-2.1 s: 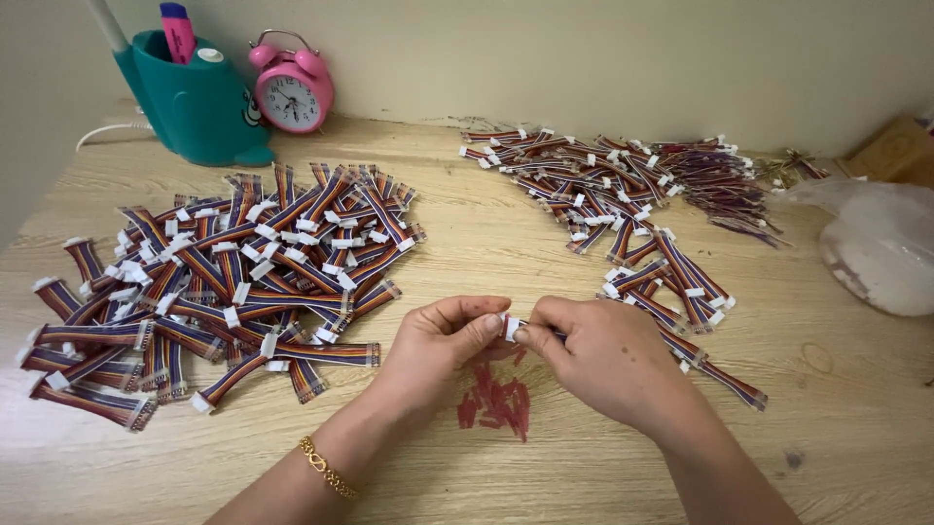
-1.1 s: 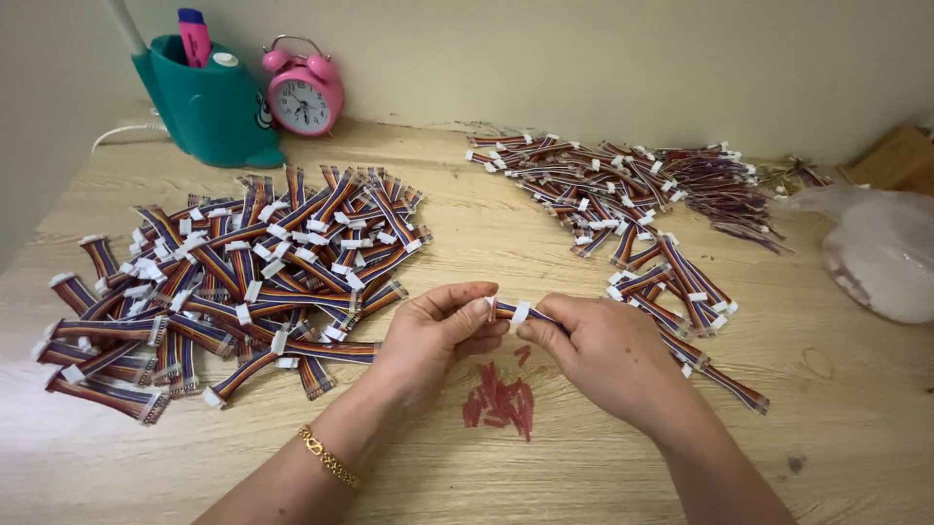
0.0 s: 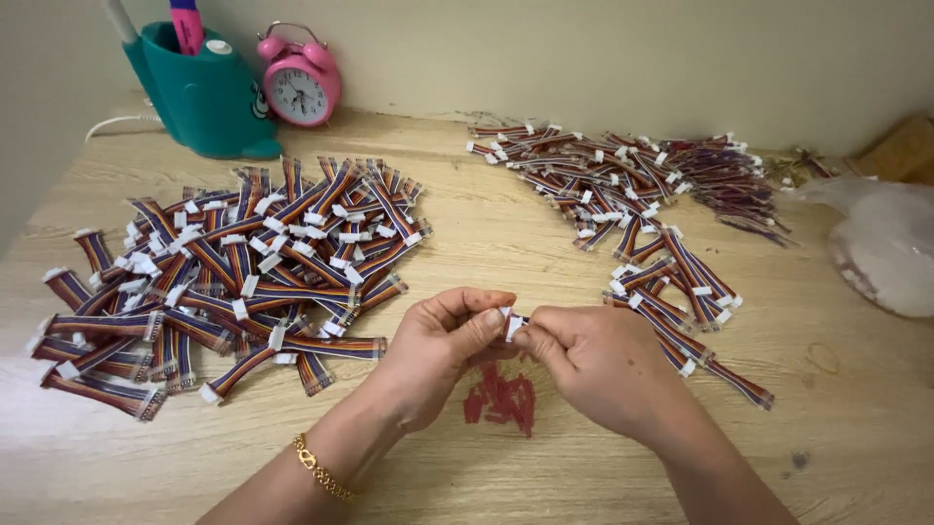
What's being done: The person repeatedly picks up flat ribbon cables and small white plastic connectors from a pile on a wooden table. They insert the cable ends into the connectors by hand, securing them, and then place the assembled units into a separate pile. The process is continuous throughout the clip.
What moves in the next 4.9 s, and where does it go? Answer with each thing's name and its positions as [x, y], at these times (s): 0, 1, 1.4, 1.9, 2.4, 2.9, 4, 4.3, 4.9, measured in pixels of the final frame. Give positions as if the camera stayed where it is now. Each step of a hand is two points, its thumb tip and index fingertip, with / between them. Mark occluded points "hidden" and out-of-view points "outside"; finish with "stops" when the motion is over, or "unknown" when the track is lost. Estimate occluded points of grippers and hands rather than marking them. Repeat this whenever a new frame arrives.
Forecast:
multicolored ribbon cable with white connector: [552, 337] [562, 333] [561, 337] [693, 257] [666, 298] [604, 297] [492, 261] [493, 264] [509, 278]
small red plastic clip: hidden hidden hidden [525, 342] [525, 342] [525, 342] [519, 351] [522, 334] [538, 292]
left hand: [501, 318]/[509, 303] [510, 328]/[514, 313] [516, 334]/[522, 325] [323, 203]/[299, 177] [430, 258]/[417, 213] [519, 310]/[513, 271] [461, 271]/[458, 249] [459, 273]/[458, 252] [481, 283]/[477, 264]
right hand: [520, 332]/[556, 363] [530, 330]/[567, 362] [529, 339]/[567, 366] [656, 282]/[664, 271] [634, 327]/[652, 309] [574, 312]/[595, 314] [522, 353]/[526, 346] [524, 342]/[527, 337] [545, 288]/[535, 285]

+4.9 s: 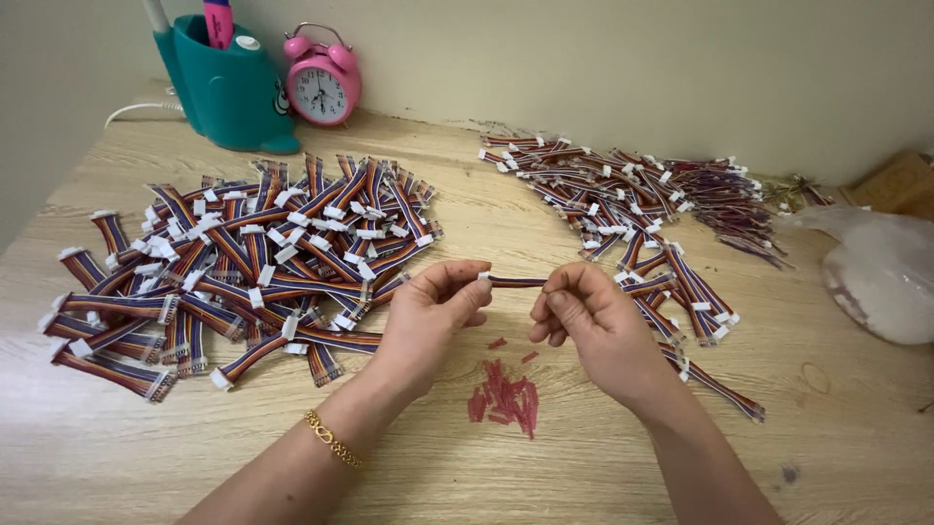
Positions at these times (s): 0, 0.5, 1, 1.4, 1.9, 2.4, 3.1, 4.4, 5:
multicolored ribbon cable with white connector: [520, 281] [525, 289] [530, 299] [545, 312] [544, 313] [537, 313] [534, 272] [543, 313] [544, 307]
multicolored ribbon cable with white connector: hidden hidden hidden hidden hidden hidden [632, 324] [555, 320] [556, 313]
small red plastic clip: [547, 296] [532, 304] [534, 300] [520, 311] [517, 310] hidden hidden hidden hidden
left hand: [492, 285]/[488, 267] [501, 291]/[497, 273] [509, 296]/[505, 286] [518, 313]/[504, 282] [519, 319]/[503, 282] [500, 320]/[503, 290] [485, 289]/[485, 271] [507, 312]/[512, 298] [508, 306]/[498, 262]
right hand: [554, 293]/[545, 290] [534, 309]/[534, 276] [538, 298]/[533, 294] [525, 323]/[519, 301] [523, 326]/[521, 294] [513, 324]/[499, 285] [617, 338]/[618, 325] [527, 318]/[523, 292] [531, 311]/[524, 292]

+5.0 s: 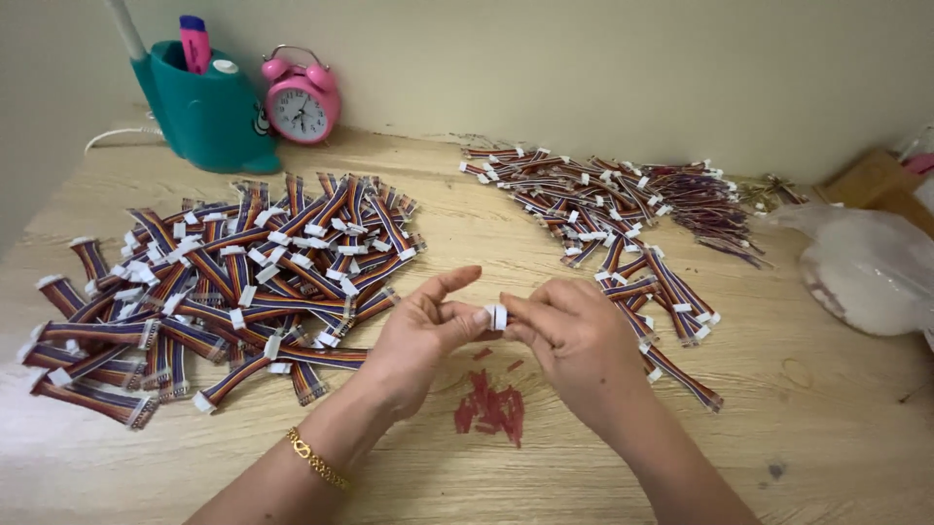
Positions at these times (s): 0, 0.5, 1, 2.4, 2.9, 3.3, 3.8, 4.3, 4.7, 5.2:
multicolored ribbon cable with white connector: [521, 318] [388, 236] stops
multicolored ribbon cable with white connector: [536, 322] [562, 297] [521, 325] [495, 287] [499, 291] [502, 294] [525, 322] [534, 327] [532, 327] [519, 327]
small red plastic clip: [515, 365] [515, 365] [515, 365] [514, 330] [520, 308] [519, 317] [508, 319] [501, 328] [499, 328] hidden
left hand: [489, 317]/[479, 274] [388, 253]/[354, 219] [503, 332]/[498, 305] [454, 292]/[455, 273] [458, 295]/[458, 276] [462, 298]/[464, 278] [488, 316]/[485, 292] [493, 325]/[486, 299] stops
right hand: [512, 321]/[503, 303] [544, 306]/[540, 281] [508, 321]/[495, 298] [522, 335]/[514, 327] [527, 319]/[518, 303] [521, 343]/[515, 312] [502, 336]/[511, 308] [495, 343]/[505, 319] [487, 342]/[500, 322] [489, 340]/[491, 319]

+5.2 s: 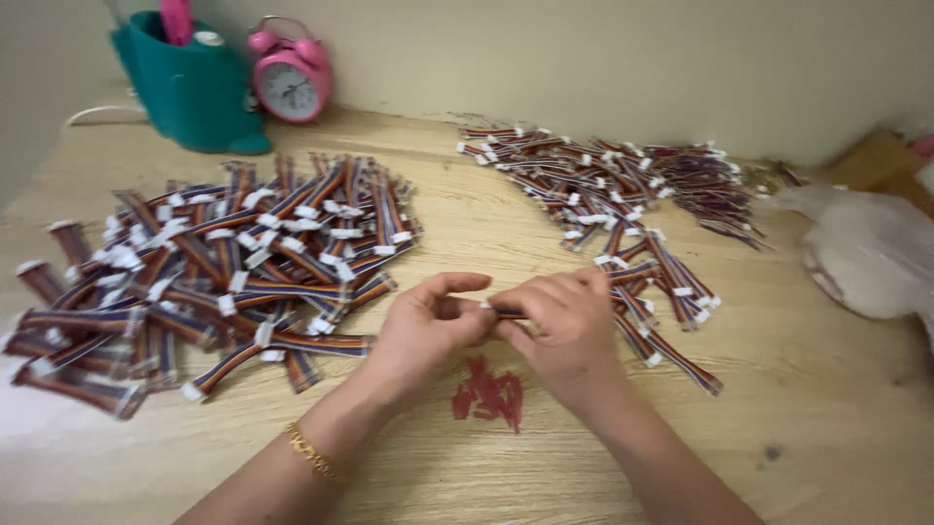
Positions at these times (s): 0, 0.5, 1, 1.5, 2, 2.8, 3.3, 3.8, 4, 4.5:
multicolored ribbon cable with white connector: [518, 312] [498, 277] [511, 278] [515, 281] [518, 285] [529, 307] [532, 316] [508, 283] [381, 214] [381, 214]
multicolored ribbon cable with white connector: hidden hidden hidden [634, 278] [637, 292] [549, 311] [543, 320] [547, 295] [576, 278] [497, 280]
left hand: [493, 314]/[486, 284] [453, 286]/[452, 266] [462, 286]/[463, 268] [463, 289]/[467, 273] [464, 292]/[470, 277] [491, 307]/[496, 287] [496, 313]/[502, 298] [475, 285]/[473, 262] [373, 233]/[361, 206] [459, 287]/[464, 263]
right hand: [487, 325]/[490, 304] [614, 287]/[605, 268] [613, 285]/[606, 267] [614, 286]/[611, 270] [614, 298]/[619, 284] [522, 309]/[530, 306] [514, 312]/[525, 324] [538, 305]/[526, 302] [570, 287]/[562, 275] [524, 280]/[528, 262]

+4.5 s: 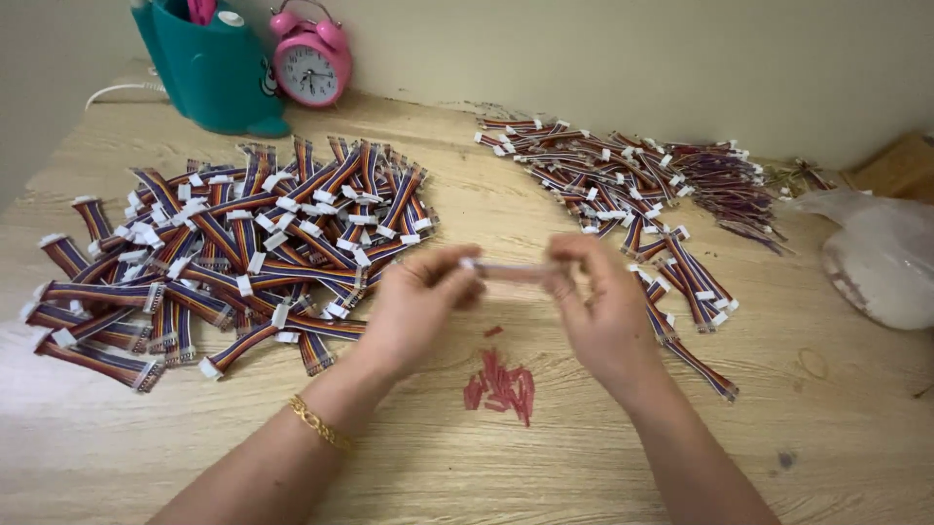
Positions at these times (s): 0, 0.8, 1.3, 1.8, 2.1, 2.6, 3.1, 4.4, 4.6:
multicolored ribbon cable with white connector: [512, 270] [493, 252] [505, 264] [522, 270] [524, 271] [527, 278] [531, 286] [531, 302] [530, 301]
small red plastic clip: hidden [503, 316] [505, 295] [512, 287] [508, 290] [514, 287] [512, 290] hidden hidden
left hand: [474, 276]/[479, 251] [447, 255]/[450, 236] [460, 265]/[464, 246] [482, 279]/[487, 263] [483, 278]/[487, 263] [492, 285]/[490, 268] [501, 292]/[496, 279] [497, 300]/[492, 275] [496, 299]/[487, 267]
right hand: [540, 270]/[544, 253] [511, 328]/[503, 321] [520, 308]/[500, 293] [524, 293]/[509, 275] [510, 301]/[500, 282] [516, 305]/[514, 277] [514, 307]/[511, 286] [505, 309]/[493, 286] [504, 307]/[491, 282]

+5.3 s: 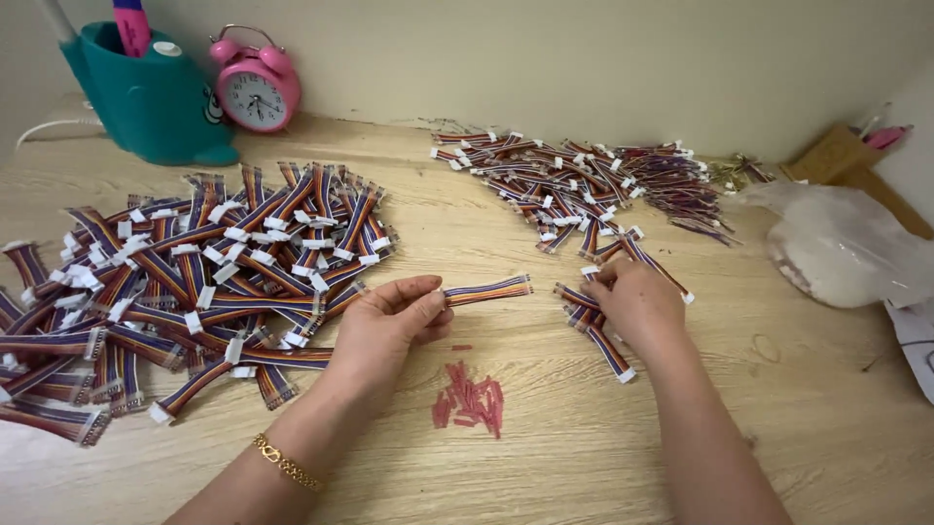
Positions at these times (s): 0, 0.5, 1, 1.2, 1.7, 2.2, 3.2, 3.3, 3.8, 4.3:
multicolored ribbon cable with white connector: [485, 292] [491, 293] [489, 305] [489, 312] [490, 316] [477, 296] hidden hidden hidden hidden
multicolored ribbon cable with white connector: [616, 289] [621, 261] [513, 306] [505, 316] [502, 321] [520, 293] [441, 257] [446, 259] [455, 265] [458, 268]
small red plastic clip: [461, 347] [461, 347] [461, 347] [461, 347] [461, 347] [461, 347] [461, 347] [458, 348] [466, 331] [471, 311]
left hand: [441, 299]/[436, 284] [444, 299]/[442, 284] [454, 306]/[455, 294] [457, 308]/[459, 297] [458, 310]/[461, 300] [444, 298]/[436, 264] [401, 273]/[398, 256] [407, 275]/[404, 258] [414, 279]/[414, 262] [419, 281]/[418, 265]
right hand: [589, 290]/[599, 284] [596, 272]/[602, 255] [490, 311]/[480, 289] [478, 319]/[466, 298] [471, 322]/[460, 309] [493, 297]/[493, 279] [466, 341]/[466, 334] [461, 348]/[461, 340] [469, 344]/[473, 337] [483, 319]/[470, 301]

